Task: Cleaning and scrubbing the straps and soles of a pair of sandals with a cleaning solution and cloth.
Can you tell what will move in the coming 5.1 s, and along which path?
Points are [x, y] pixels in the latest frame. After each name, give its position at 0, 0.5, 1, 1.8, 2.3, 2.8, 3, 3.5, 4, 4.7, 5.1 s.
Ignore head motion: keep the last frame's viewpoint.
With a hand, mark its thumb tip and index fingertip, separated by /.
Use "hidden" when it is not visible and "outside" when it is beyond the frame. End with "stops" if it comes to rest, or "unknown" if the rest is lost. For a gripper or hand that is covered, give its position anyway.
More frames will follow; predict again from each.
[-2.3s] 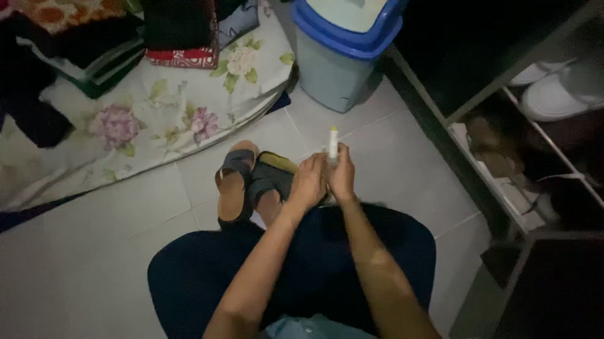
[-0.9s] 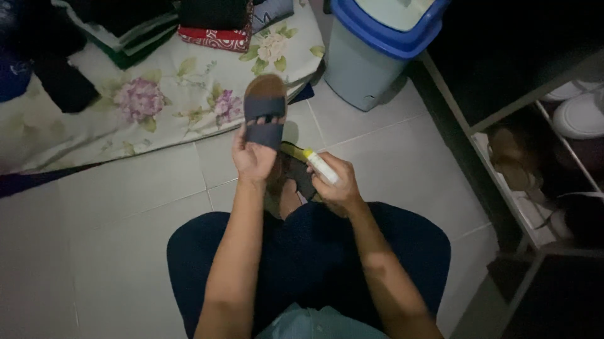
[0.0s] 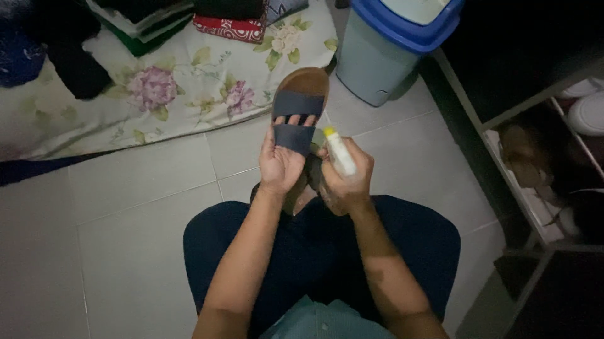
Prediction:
brown sandal with two navy straps: [296, 127] [294, 130] [284, 126] [293, 131] [279, 131] [285, 132] [289, 133] [291, 130] [302, 141] [299, 145] [297, 143]
clear spray bottle with white and yellow nozzle: [338, 175] [331, 183] [346, 183] [352, 177] [376, 153] [385, 153] stops
dark gray and yellow cloth: [314, 169] [314, 169] [314, 169] [314, 169] [314, 169] [314, 169] [314, 171] [337, 150] [357, 138] [345, 128] [335, 123]
left hand: [268, 127]/[287, 115] [251, 130]/[290, 108] [239, 127]/[276, 107] [256, 134]/[285, 114] [239, 134]/[272, 118] [251, 132]/[276, 122] [253, 134]/[277, 127] [250, 130]/[285, 117] [268, 142]/[303, 123] [262, 160]/[306, 133] [253, 159]/[299, 131]
right hand: [325, 157]/[326, 146] [315, 173]/[315, 167] [332, 170]/[331, 161] [341, 159]/[342, 151] [371, 143]/[395, 127] [342, 164]/[355, 151] [315, 172]/[325, 157] [354, 158]/[351, 142] [325, 144]/[321, 131] [312, 161]/[320, 145] [312, 152]/[315, 144]

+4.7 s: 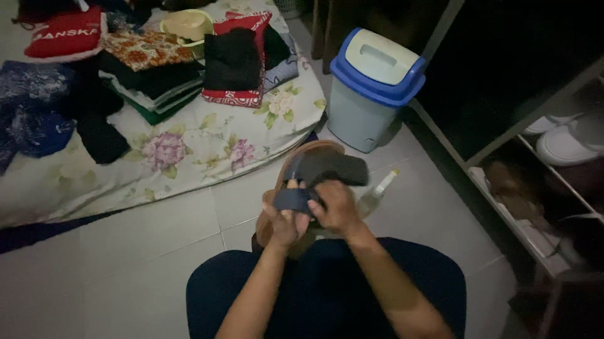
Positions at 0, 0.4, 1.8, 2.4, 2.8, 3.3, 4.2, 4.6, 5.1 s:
brown sandal with two navy straps: [295, 190] [293, 188] [293, 189] [294, 198] [292, 203] [293, 208] [302, 194] [303, 192] [294, 188]
dark gray and yellow cloth: [332, 172] [323, 169] [328, 186] [329, 177] [327, 184] [331, 182] [330, 179] [337, 177] [313, 200]
left hand: [262, 206]/[301, 179] [253, 206]/[294, 177] [245, 194]/[291, 159] [304, 217]/[297, 196] [322, 217]/[323, 203] [329, 224]/[326, 204] [249, 198]/[301, 169] [254, 193]/[302, 178] [248, 186]/[292, 165]
right hand: [307, 204]/[313, 189] [307, 196]/[309, 188] [311, 205]/[301, 194] [326, 194]/[314, 179] [305, 215]/[301, 192] [309, 203]/[317, 180] [330, 209]/[316, 185] [335, 194]/[326, 173] [307, 215]/[304, 200]

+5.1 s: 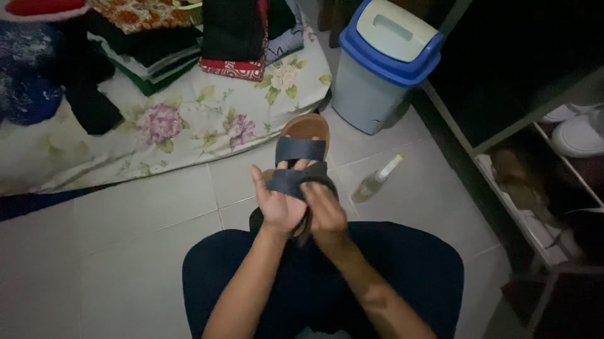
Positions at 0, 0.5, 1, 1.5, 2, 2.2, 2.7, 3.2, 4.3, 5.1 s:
brown sandal with two navy straps: [297, 169] [296, 169] [292, 174] [299, 170] [300, 173] [296, 176] [291, 177] [286, 180] [296, 202] [284, 219]
dark gray and yellow cloth: [318, 188] [321, 179] [316, 182] [315, 188] [318, 201] [319, 190] [316, 210] [316, 212] [327, 202] [320, 198]
left hand: [247, 167]/[295, 144] [248, 191]/[298, 166] [243, 197]/[295, 172] [233, 188]/[292, 156] [239, 180]/[295, 152] [252, 174]/[285, 143] [261, 180]/[284, 147] [256, 185]/[274, 156] [244, 216]/[282, 163] [346, 260]/[328, 206]
right hand: [310, 200]/[307, 184] [316, 192]/[304, 173] [304, 200]/[297, 184] [305, 210]/[295, 197] [302, 215]/[295, 197] [316, 208]/[303, 189] [311, 233]/[300, 214] [318, 231]/[313, 205] [327, 190]/[328, 171] [328, 200]/[314, 187]

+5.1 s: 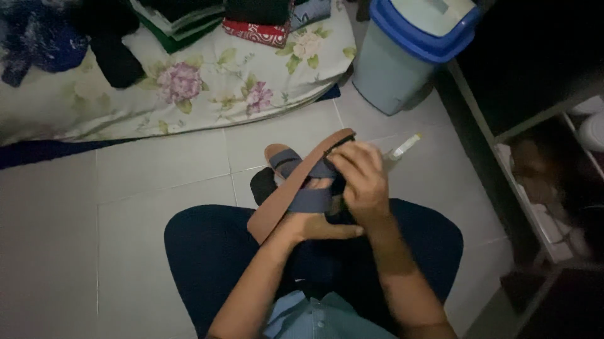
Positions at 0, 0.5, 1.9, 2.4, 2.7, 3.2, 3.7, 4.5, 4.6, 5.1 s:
brown sandal with two navy straps: [300, 186] [298, 186] [288, 177] [290, 177] [294, 177] [298, 175] [314, 163] stops
dark gray and yellow cloth: [339, 167] [341, 172] [321, 181] [325, 180] [330, 183] [330, 187] [336, 188] [347, 189] [358, 180] [341, 154]
left hand: [358, 231]/[345, 178] [356, 238]/[346, 172] [330, 196]/[319, 169] [342, 208]/[332, 178] [347, 217]/[341, 173] [347, 213]/[337, 174] [254, 189]/[313, 125] [251, 185]/[308, 124] [255, 181]/[308, 125] [270, 181]/[319, 135]
right hand: [347, 169]/[334, 155] [348, 173]/[334, 156] [311, 211]/[301, 197] [324, 199]/[312, 184] [337, 197]/[318, 185] [330, 200]/[317, 190] [331, 197]/[319, 185] [355, 184]/[348, 167] [376, 171]/[370, 157] [324, 174]/[324, 158]

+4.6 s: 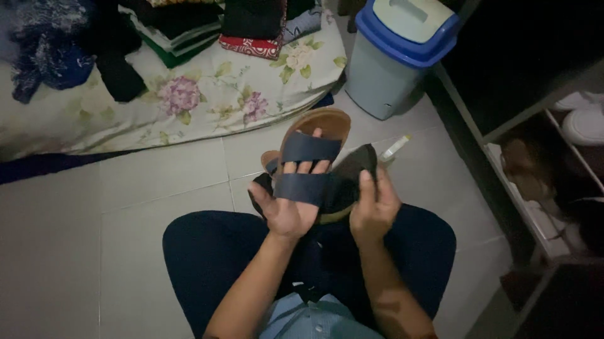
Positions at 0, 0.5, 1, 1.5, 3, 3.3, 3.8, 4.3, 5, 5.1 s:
brown sandal with two navy straps: [307, 169] [306, 172] [305, 175] [305, 182] [296, 169] [294, 169] [293, 167] [294, 160] [306, 163] [306, 166]
dark gray and yellow cloth: [347, 184] [329, 159] [327, 163] [332, 166] [322, 184] [315, 186] [310, 185] [315, 186] [341, 175] [336, 141]
left hand: [244, 187]/[296, 134] [259, 187]/[307, 143] [261, 189]/[310, 148] [269, 202]/[309, 164] [230, 181]/[285, 132] [229, 183]/[284, 131] [225, 180]/[280, 130] [233, 166]/[279, 125] [244, 164]/[289, 124] [249, 164]/[296, 126]
right hand: [364, 174]/[358, 162] [313, 179]/[313, 164] [331, 176]/[326, 161] [334, 173]/[330, 155] [322, 198]/[311, 185] [308, 210]/[298, 196] [306, 208]/[294, 195] [311, 206]/[305, 195] [347, 154]/[356, 128] [332, 155]/[330, 134]

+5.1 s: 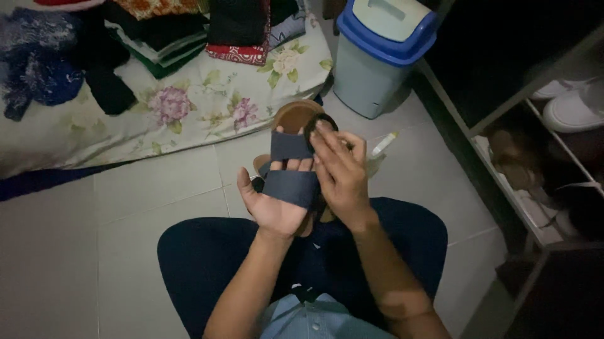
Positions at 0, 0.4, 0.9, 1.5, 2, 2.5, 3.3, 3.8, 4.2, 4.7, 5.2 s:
brown sandal with two navy straps: [293, 167] [291, 168] [294, 173] [290, 189] [284, 196] [273, 187] [271, 191] [276, 192] [280, 193] [283, 194] [295, 190]
dark gray and yellow cloth: [322, 141] [321, 183] [325, 164] [318, 160] [321, 171] [312, 181] [306, 186] [306, 173] [311, 161] [310, 171] [336, 155]
left hand: [236, 168]/[282, 128] [247, 168]/[281, 132] [250, 183]/[288, 137] [347, 241]/[335, 191] [337, 216]/[327, 195] [326, 209]/[311, 181] [326, 204]/[309, 184] [326, 209]/[315, 178] [325, 212]/[314, 178] [335, 208]/[325, 181] [347, 228]/[332, 169]
right hand: [318, 155]/[315, 134] [330, 165]/[332, 145] [324, 167]/[327, 148] [324, 179]/[312, 165] [325, 192]/[312, 181] [314, 205]/[305, 199] [311, 207]/[300, 201] [305, 202]/[288, 186] [303, 203]/[289, 187] [306, 205]/[294, 188] [350, 181]/[333, 154]

